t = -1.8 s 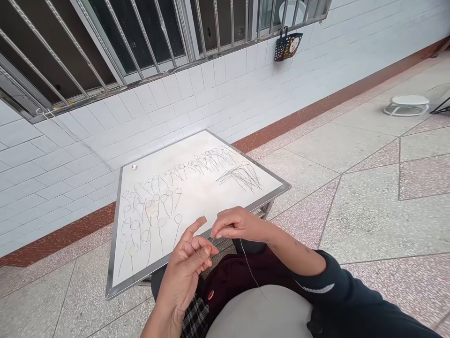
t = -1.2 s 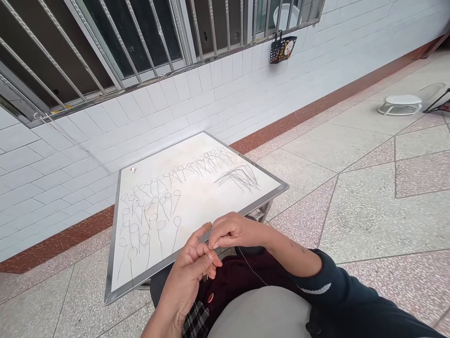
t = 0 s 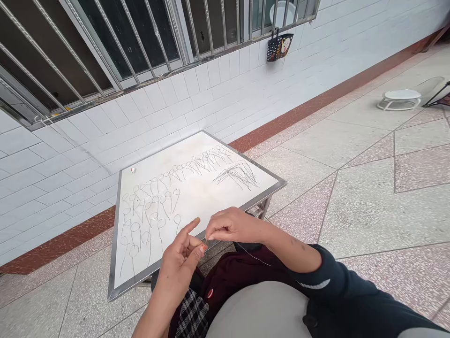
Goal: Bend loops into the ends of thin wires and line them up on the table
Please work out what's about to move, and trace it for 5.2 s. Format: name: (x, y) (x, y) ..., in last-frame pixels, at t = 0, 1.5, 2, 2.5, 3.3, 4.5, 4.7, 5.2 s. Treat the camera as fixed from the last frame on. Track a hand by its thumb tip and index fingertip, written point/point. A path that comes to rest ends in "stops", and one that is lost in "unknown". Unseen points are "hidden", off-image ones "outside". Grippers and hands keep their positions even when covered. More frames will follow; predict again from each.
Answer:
thin looped wire: (232, 241) (217, 240) (209, 235) (210, 235) (205, 232) (206, 233) (206, 234) (204, 238)
left hand: (200, 244)/(196, 221) (201, 224)/(195, 202) (194, 227)/(189, 206) (195, 228)/(190, 207) (192, 231)/(185, 210) (192, 232)/(184, 212) (193, 233)/(187, 214) (186, 237)/(180, 218)
right hand: (212, 236)/(209, 239) (208, 229)/(206, 224) (209, 231)/(202, 228) (210, 232)/(204, 230) (214, 230)/(207, 231) (216, 231)/(209, 233) (218, 230)/(209, 233) (225, 233)/(215, 234)

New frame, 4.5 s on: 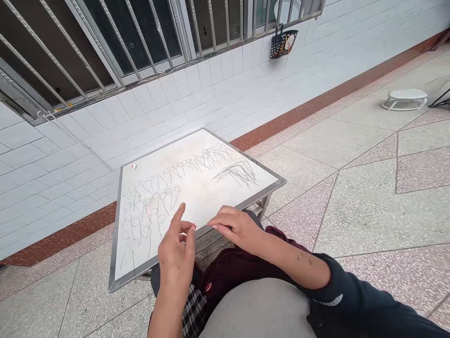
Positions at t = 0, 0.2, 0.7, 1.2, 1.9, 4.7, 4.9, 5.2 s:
thin looped wire: (204, 227) (205, 228) (202, 232) (203, 231) (196, 228) (230, 169) hidden hidden
thin looped wire: (175, 216) (175, 216) (175, 216) (175, 216) (175, 216) (175, 216) (175, 216) (168, 223)
right hand: (214, 226)/(207, 227) (216, 224)/(208, 227) (223, 227)/(213, 228) (222, 231)/(214, 226) (202, 225)/(196, 225) (229, 179)/(230, 177) (219, 185)/(217, 184) (182, 227)/(178, 227)

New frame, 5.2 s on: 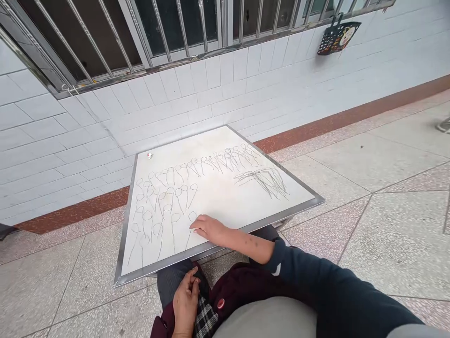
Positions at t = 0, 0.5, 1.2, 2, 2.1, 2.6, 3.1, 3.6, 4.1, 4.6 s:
thin looped wire: (191, 229) (190, 229) (215, 224) (217, 219) (217, 216) (209, 240) (230, 273) (244, 272) (242, 254) (241, 258)
left hand: (197, 278)/(196, 269) (196, 282)/(196, 270) (198, 286)/(199, 275) (207, 286)/(206, 274) (206, 279)/(205, 267) (192, 238)/(186, 222) (210, 255)/(203, 236) (212, 259)/(205, 237) (223, 266)/(211, 233) (229, 273)/(219, 238)
right hand: (197, 230)/(192, 229) (196, 237)/(193, 234) (214, 222)/(216, 216) (222, 218)/(223, 213) (221, 219)/(222, 214) (219, 245)/(215, 243) (218, 256)/(215, 252) (230, 250)/(226, 250) (237, 244)/(225, 243) (244, 254)/(234, 257)

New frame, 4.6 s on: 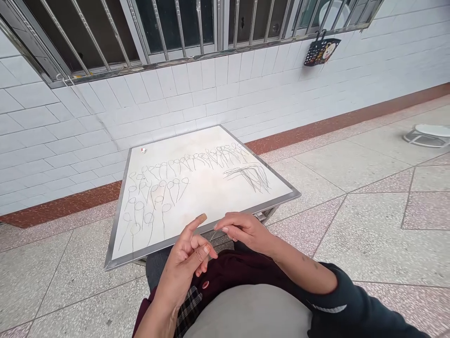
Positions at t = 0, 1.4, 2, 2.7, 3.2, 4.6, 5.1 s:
thin looped wire: (221, 231) (222, 227) (223, 231) (219, 233) (222, 240) (231, 253) (220, 236)
left hand: (209, 241)/(204, 217) (208, 239)/(209, 220) (215, 251)/(217, 227) (207, 251)/(208, 229) (215, 256)/(217, 229) (206, 232)/(209, 209) (207, 223)/(203, 202)
right hand: (224, 228)/(215, 232) (231, 221)/(222, 224) (232, 223)/(223, 228) (229, 226)/(220, 230) (227, 236)/(218, 241) (214, 236)/(211, 235) (212, 237)/(212, 231)

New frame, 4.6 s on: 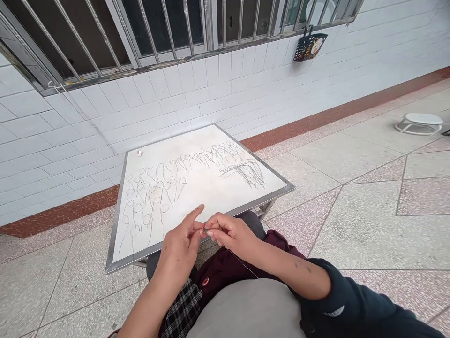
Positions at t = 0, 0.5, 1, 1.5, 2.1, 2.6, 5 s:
thin looped wire: (226, 248) (215, 233) (211, 230) (211, 227) (208, 224) (202, 222) hidden
left hand: (202, 229)/(203, 207) (201, 220)/(198, 201) (199, 218)/(194, 200) (201, 218)/(197, 200) (199, 218)/(194, 201) (188, 214)/(182, 200) (187, 255)/(188, 251)
right hand: (209, 233)/(207, 232) (208, 234)/(208, 228) (208, 231)/(207, 228) (213, 226)/(207, 226) (216, 229)/(203, 227) (217, 230)/(207, 229) (221, 189)/(218, 188)

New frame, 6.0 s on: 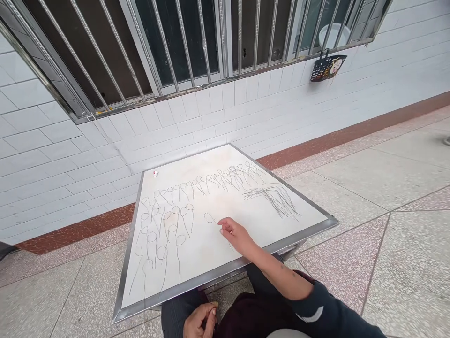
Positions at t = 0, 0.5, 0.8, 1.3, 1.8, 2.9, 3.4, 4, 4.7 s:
thin looped wire: (217, 223) (236, 278) (244, 304) (245, 308) (243, 295) (250, 296) (259, 301) (260, 287) (267, 295)
left hand: (215, 304)/(219, 300) (207, 255)/(200, 240) (213, 267)/(210, 246) (220, 272)/(223, 251) (220, 273)/(203, 254) (231, 282)/(219, 259) (233, 285)/(221, 261) (242, 296)/(225, 259) (250, 300)/(243, 264)
right hand: (222, 229)/(218, 226) (233, 277)/(225, 270) (239, 298)/(232, 294) (244, 308)/(238, 306) (248, 298)/(242, 294) (249, 292)/(238, 281) (244, 282)/(237, 277) (251, 269)/(239, 271) (259, 275)/(252, 285)

